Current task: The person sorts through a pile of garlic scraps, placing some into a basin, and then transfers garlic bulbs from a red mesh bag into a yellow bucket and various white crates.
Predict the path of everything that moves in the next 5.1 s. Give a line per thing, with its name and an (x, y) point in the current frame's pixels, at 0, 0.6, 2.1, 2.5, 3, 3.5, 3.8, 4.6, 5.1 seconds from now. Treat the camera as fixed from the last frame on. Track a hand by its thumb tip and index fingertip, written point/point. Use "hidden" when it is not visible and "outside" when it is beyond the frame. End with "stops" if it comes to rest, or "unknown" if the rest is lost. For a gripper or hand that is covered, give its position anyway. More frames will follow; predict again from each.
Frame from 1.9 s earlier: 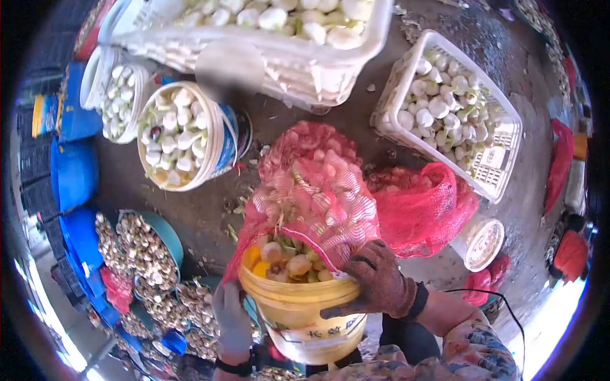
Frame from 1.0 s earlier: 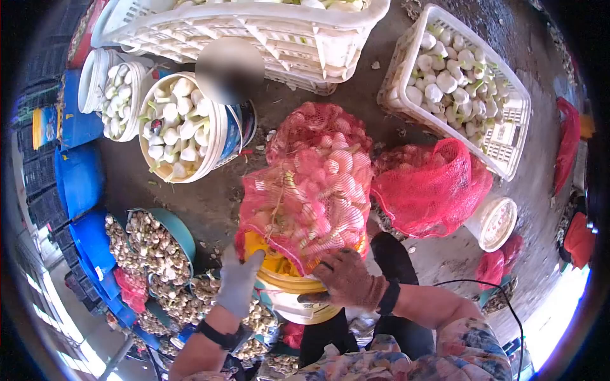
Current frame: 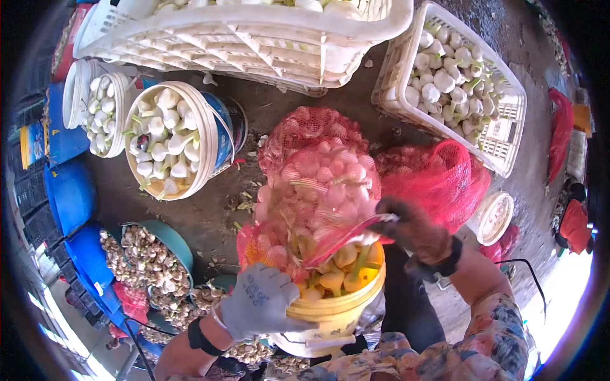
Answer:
yellow plastic bucket: (326, 300) (370, 336) (314, 340) (300, 343) (273, 304) (276, 282) (226, 299) stops
red mesh bag of garlic: (315, 200) (350, 205) (300, 246) (282, 245) (278, 196) (295, 195) (305, 200) (269, 254) (192, 202)
left hand: (312, 326)/(283, 305) (333, 362)/(289, 334) (290, 378)/(277, 365) (270, 369)/(252, 353) (264, 340)/(260, 336) (273, 312)/(274, 307) (287, 282)/(262, 268) (242, 327)/(257, 319) (122, 364)/(118, 318)
right hand: (364, 236)/(369, 230) (401, 219)/(394, 218) (365, 256)/(364, 234) (352, 238)/(350, 221) (335, 181)/(321, 172) (358, 180)/(340, 155) (359, 187)/(351, 164) (361, 312)/(356, 294) (102, 312)/(109, 280)

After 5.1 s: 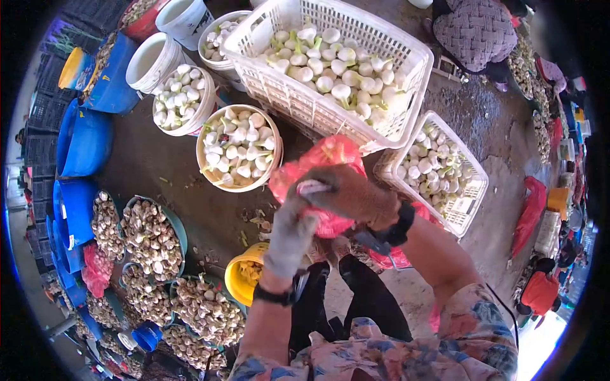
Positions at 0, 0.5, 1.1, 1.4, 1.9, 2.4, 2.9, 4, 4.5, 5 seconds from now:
yellow plastic bucket: (248, 274) (248, 274) (248, 274) (248, 274) (248, 274) (248, 274) (256, 276) (288, 277) (292, 275) (317, 273)
red mesh bag of garlic: (319, 181) (316, 191) (320, 209) (325, 199) (339, 189) (347, 185) (336, 205) stops
garlic bulb with long green stem: hidden hidden hidden hidden hidden hidden hidden (324, 243) (328, 268) (338, 283)
left hand: (324, 209)/(322, 196) (298, 233)/(294, 228) (300, 278)/(311, 272) (365, 247)/(366, 253) (398, 196)/(398, 185) (253, 261)/(246, 254) (273, 294)/(274, 290) (279, 299)/(270, 295) (284, 299)/(275, 296) (306, 297)/(296, 292)
right hand: (305, 196)/(307, 188) (319, 211)/(316, 204) (351, 232)/(345, 226) (398, 192)/(366, 199) (442, 191)/(436, 183) (419, 166)/(416, 155) (331, 271)/(334, 259) (328, 239)/(324, 244) (339, 262)/(324, 270) (341, 288)/(335, 281)

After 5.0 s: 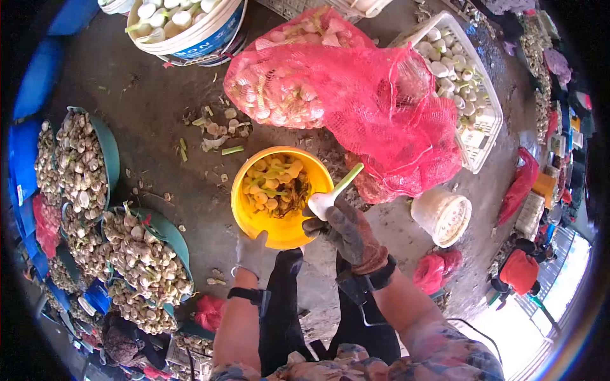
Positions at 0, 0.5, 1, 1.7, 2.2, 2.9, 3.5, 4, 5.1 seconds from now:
yellow plastic bucket: (281, 197) (278, 195) (278, 195) (274, 193) (279, 196) (307, 217) (344, 224) (343, 226) (350, 228)
garlic bulb with long green stem: (323, 202) (339, 222) (376, 232) (400, 179) (149, 1) hidden hidden hidden hidden
left hand: (262, 236)/(248, 227) (346, 242)/(332, 211) (376, 250)/(369, 225) (261, 234)/(246, 232) (261, 233)/(253, 228) (285, 253)/(272, 241) (327, 256)/(318, 246) (326, 253)/(313, 245) (367, 250)/(367, 233)
right hand: (331, 211)/(316, 198) (348, 232)/(339, 225) (400, 218)/(390, 220) (435, 186)/(423, 179) outside/(207, 16) (419, 175)/(447, 163) (421, 171)/(420, 165) (335, 222)/(330, 207) (383, 234)/(370, 250)

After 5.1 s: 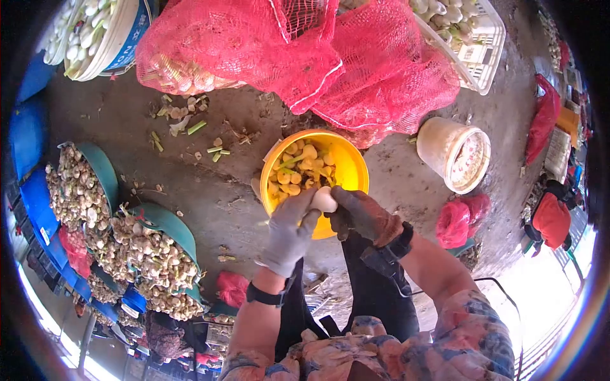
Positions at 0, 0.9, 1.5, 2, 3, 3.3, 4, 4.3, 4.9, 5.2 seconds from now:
yellow plastic bucket: (315, 181) (315, 181) (315, 181) (315, 181) (315, 181) (315, 181) (315, 181) (315, 181) (326, 186) (331, 191)
red mesh bag of garlic scraps: (386, 76) (386, 76) (386, 76) (386, 76) (415, 87) (389, 89) (369, 92) (365, 97) (360, 108) (365, 100)
garlic bulb with green stem: (324, 200) (282, 180) hidden hidden hidden hidden hidden hidden hidden hidden
left hand: (317, 213)/(314, 191) (277, 186)/(285, 174) (81, 65)/(100, 62) (250, 48)/(201, 19) (403, 153)/(415, 127) (281, 110)/(293, 79) (261, 113)/(276, 105) (277, 131)/(256, 108) (276, 160)/(268, 153) (286, 175)/(277, 163)
right hand: (337, 189)/(327, 212) (294, 222)/(287, 199) (338, 163)/(343, 147) (363, 92)/(387, 61) (412, 167)/(442, 121) (447, 157)/(455, 135) (428, 155)/(421, 140) (407, 158)/(399, 147) (387, 183)/(380, 175) (380, 183)/(373, 181)

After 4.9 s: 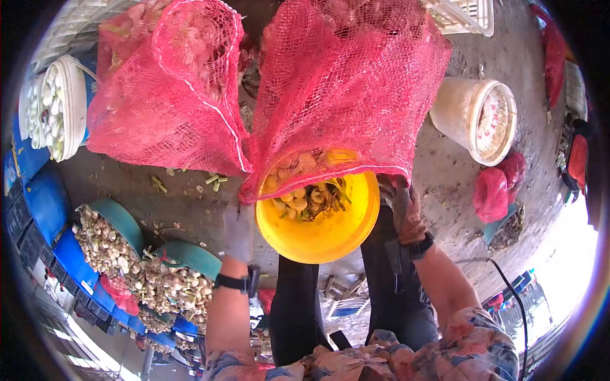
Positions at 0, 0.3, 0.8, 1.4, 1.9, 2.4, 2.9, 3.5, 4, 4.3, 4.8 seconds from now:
yellow plastic bucket: (317, 205) (323, 208) (286, 180) (281, 182) (325, 188) (316, 237) (321, 170) (254, 209) stops
red mesh bag of garlic scraps: (343, 95) (346, 84) (337, 68) (336, 59) outside outside (411, 16) outside hidden hidden outside
left hand: (249, 191)/(245, 182) (266, 204)/(255, 191) (223, 147)/(226, 147) (223, 157)/(222, 156) (59, 112)/(87, 73) unknown
right hand: (396, 181)/(386, 171) (387, 183)/(379, 181) (360, 209)/(350, 182) (362, 210)/(351, 184) (538, 289)/(561, 177) unknown

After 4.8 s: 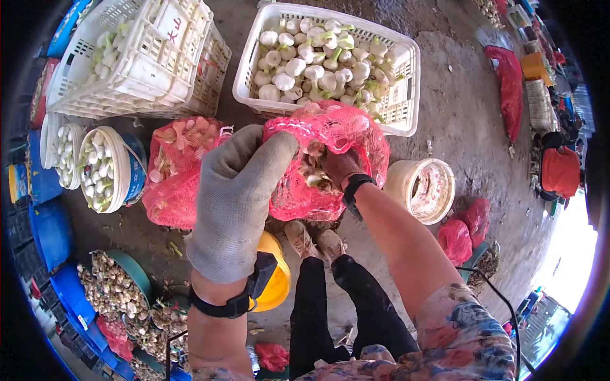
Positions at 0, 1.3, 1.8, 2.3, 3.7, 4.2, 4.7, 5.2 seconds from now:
red mesh bag of garlic scraps: (322, 160) (264, 174) (271, 125) (299, 110) (308, 158) (316, 175) (306, 187) (304, 192)
left hand: (287, 140)/(294, 148) (186, 184)/(190, 195) (212, 79)/(227, 81) (272, 68)/(280, 71) (214, 139)/(223, 133) (234, 183)/(239, 174) (247, 195)/(248, 191) (263, 198)/(268, 202)
right hand: (320, 153)/(322, 146) (117, 238)/(120, 214) (362, 124)/(359, 117) (327, 112)/(337, 112) (345, 151)/(346, 139) (319, 173)/(319, 157) (368, 147)/(359, 140) (336, 188)/(326, 176)

